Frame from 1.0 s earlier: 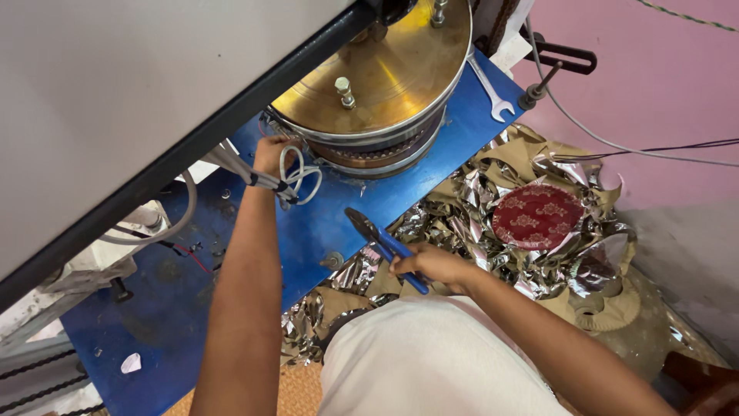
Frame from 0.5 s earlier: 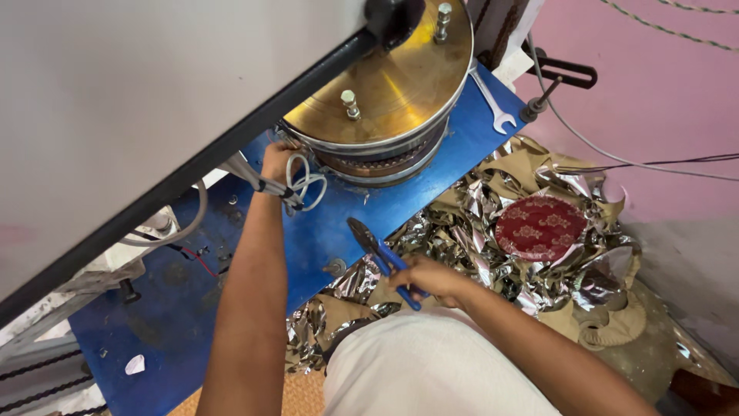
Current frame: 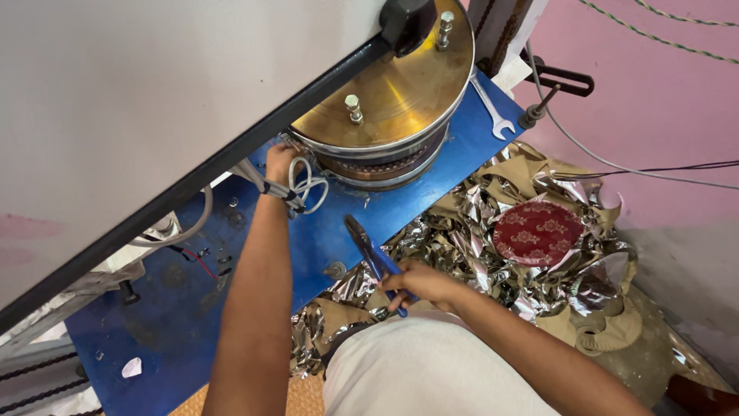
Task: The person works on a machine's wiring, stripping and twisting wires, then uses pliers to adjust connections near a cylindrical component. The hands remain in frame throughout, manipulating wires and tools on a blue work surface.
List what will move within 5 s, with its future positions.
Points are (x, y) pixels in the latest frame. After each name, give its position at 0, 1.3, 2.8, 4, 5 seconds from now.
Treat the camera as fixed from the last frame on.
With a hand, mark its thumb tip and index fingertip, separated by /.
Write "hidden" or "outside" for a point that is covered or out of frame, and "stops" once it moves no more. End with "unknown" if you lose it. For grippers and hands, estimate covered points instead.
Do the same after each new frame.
blue-handled pliers: (372, 253) (378, 266) (361, 282) (361, 300) (359, 285)
left hand: (301, 147)/(303, 148) (284, 143)/(282, 139) (301, 148)/(300, 143) (292, 149)/(291, 144) (303, 150)/(304, 160)
right hand: (383, 285)/(384, 288) (431, 297)/(418, 279) (406, 304)/(396, 294) (401, 340)/(385, 316) (408, 310)/(397, 301)

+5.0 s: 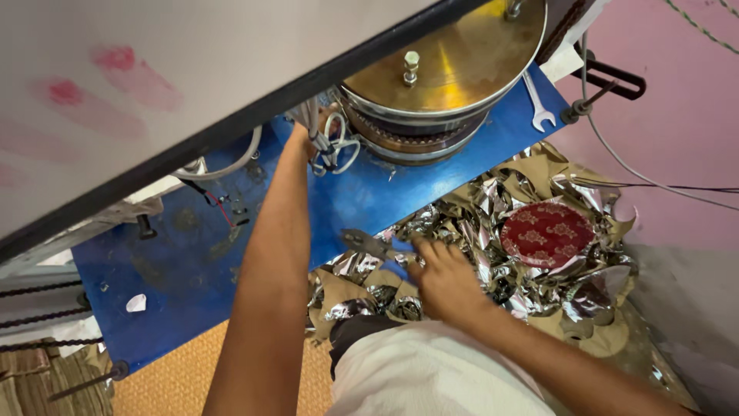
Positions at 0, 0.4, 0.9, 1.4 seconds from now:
left hand: (338, 107)/(336, 118) (338, 106)/(337, 107) (330, 143)/(325, 133) (334, 134)/(332, 134)

